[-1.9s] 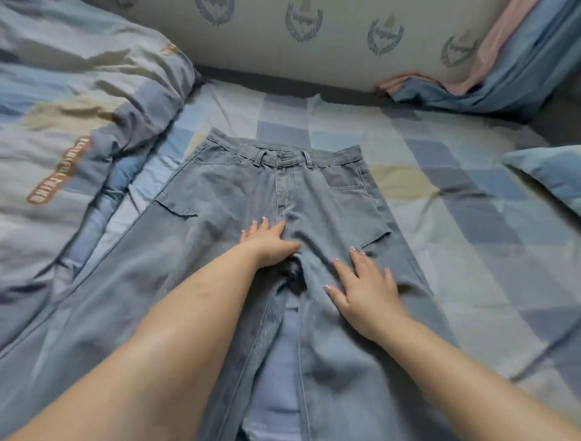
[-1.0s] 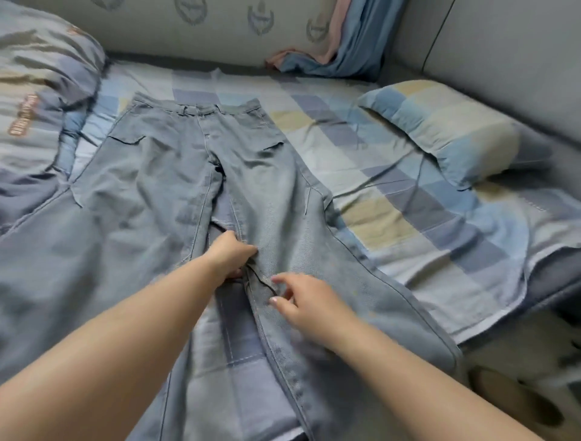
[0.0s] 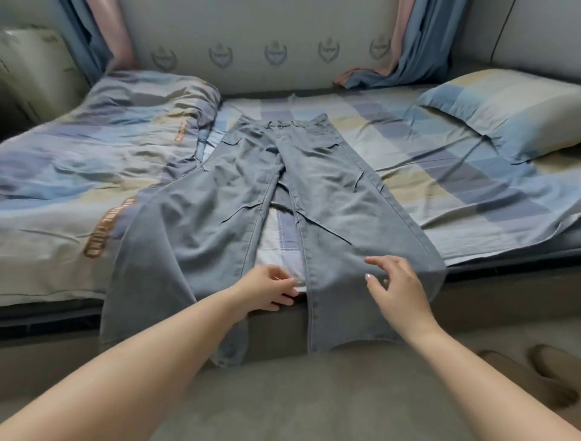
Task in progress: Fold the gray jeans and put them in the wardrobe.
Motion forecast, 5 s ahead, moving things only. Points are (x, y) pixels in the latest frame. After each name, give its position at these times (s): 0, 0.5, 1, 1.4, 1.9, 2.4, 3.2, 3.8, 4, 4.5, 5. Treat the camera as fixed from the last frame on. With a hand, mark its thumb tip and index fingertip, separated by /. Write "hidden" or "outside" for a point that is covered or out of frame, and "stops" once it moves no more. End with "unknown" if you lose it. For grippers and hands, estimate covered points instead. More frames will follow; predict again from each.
gray jeans: (295, 205) (239, 201) (247, 209) (235, 214) (271, 179) (358, 227) (363, 233) (364, 246) (364, 251) (362, 240) (370, 200)
left hand: (297, 278)/(294, 284) (118, 249)/(107, 230) (146, 281)/(129, 245) (143, 292)/(149, 277) (242, 268)/(268, 247) (486, 332)/(485, 326) (320, 297)/(309, 298) (339, 305)/(333, 308) (323, 306)/(322, 316) (309, 299)/(307, 303) (365, 203)/(364, 205)
right hand: (368, 277)/(363, 259) (224, 275)/(238, 246) (264, 297)/(258, 286) (208, 285)/(213, 277) (250, 213)/(243, 218) (456, 278)/(439, 276) (439, 277)/(435, 292) (441, 292)/(431, 306) (450, 296)/(441, 312) (447, 278)/(441, 277) (414, 228)/(406, 221)

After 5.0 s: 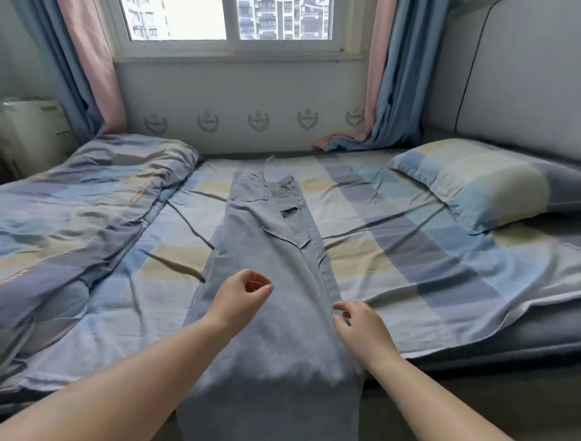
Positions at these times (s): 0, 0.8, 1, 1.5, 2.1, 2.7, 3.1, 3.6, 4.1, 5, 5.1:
gray jeans: (277, 282) (277, 282) (243, 194) (236, 186) (265, 208) (269, 211) (274, 197) (282, 226) (270, 249) (268, 314) (266, 317)
left hand: (272, 285)/(269, 287) (269, 207)/(261, 210) (263, 189)/(259, 205) (248, 206)/(245, 200) (303, 211)/(298, 202) (305, 210)/(306, 208) (297, 225)/(292, 221) (327, 237)/(321, 237) (310, 259)/(311, 250) (242, 385)/(244, 355) (229, 432)/(229, 391)
right hand: (334, 314)/(331, 303) (282, 218)/(278, 222) (259, 200)/(251, 203) (235, 190)/(245, 172) (303, 194)/(301, 187) (298, 203)/(298, 199) (287, 234)/(304, 225) (313, 262)/(315, 245) (321, 277)/(316, 279) outside outside/(364, 435)

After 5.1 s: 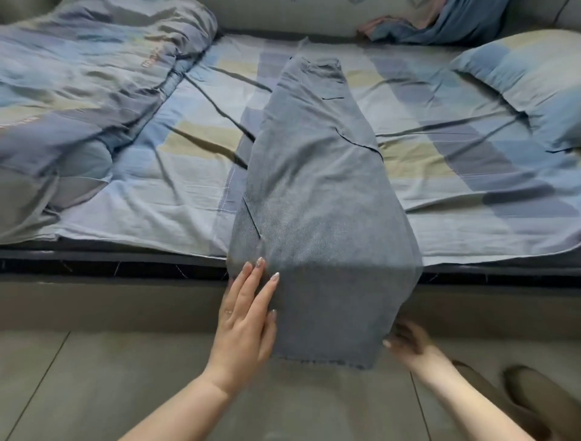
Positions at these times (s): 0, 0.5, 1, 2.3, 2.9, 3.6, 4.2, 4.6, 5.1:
gray jeans: (318, 205) (319, 208) (322, 208) (319, 154) (323, 147) (328, 73) (310, 121) (310, 120) (312, 116)
left hand: (273, 306)/(272, 271) (242, 307)/(241, 311) (250, 319)/(249, 318) (259, 188)/(262, 173) (275, 113)/(279, 119) (296, 57)/(291, 23) (292, 82)/(285, 58) (308, 78)/(303, 64) (308, 91)/(304, 84)
right hand: (382, 349)/(389, 327) (385, 308)/(387, 314) (387, 316)/(398, 323) (428, 173)/(417, 168) (396, 120)/(394, 116) (372, 62)/(374, 34) (345, 87)/(349, 75) (319, 85)/(322, 73) (322, 93)/(321, 87)

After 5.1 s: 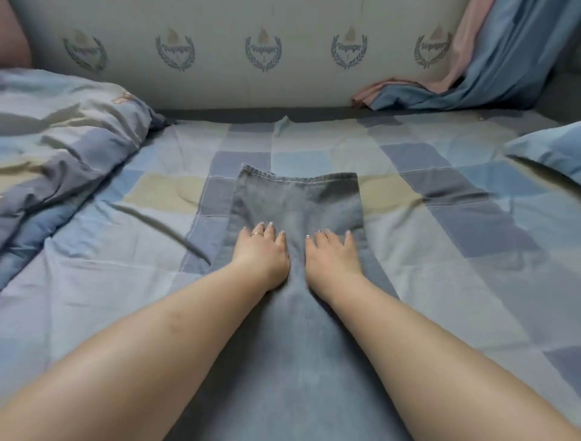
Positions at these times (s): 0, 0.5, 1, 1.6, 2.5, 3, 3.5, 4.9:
gray jeans: (298, 286) (303, 402) outside hidden outside outside outside outside
left hand: (285, 248)/(280, 226) outside outside unknown
right hand: (313, 252)/(310, 231) outside outside unknown

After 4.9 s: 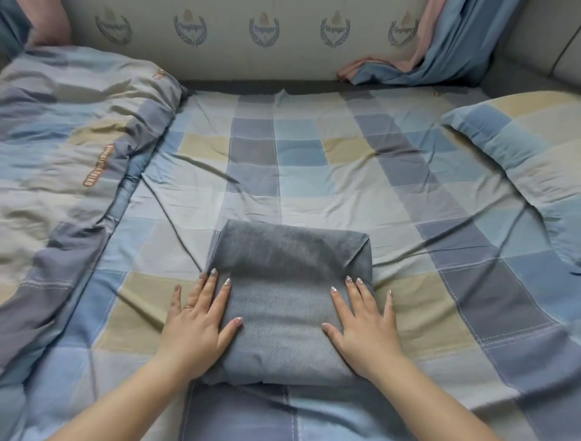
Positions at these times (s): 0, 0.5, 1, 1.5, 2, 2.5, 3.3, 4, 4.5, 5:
gray jeans: (289, 305) (299, 304) (289, 304) (455, 383) hidden hidden hidden hidden hidden hidden
left hand: (242, 311)/(225, 287) (270, 254)/(253, 225) (245, 298)/(231, 249) (327, 324)/(346, 164) unknown
right hand: (323, 319)/(335, 282) (335, 264)/(353, 235) (334, 308)/(348, 264) outside unknown

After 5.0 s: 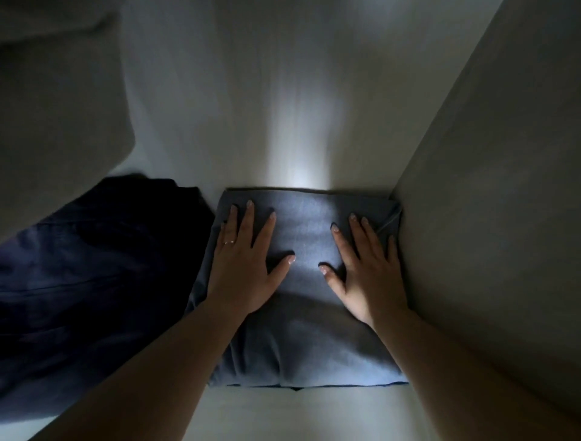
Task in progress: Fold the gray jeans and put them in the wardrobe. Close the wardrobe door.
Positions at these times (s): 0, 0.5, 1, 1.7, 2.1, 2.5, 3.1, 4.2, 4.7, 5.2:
left hand: (289, 255)/(268, 214) (253, 295)/(256, 277) unknown
right hand: (322, 266)/(335, 230) (309, 321)/(317, 261) unknown

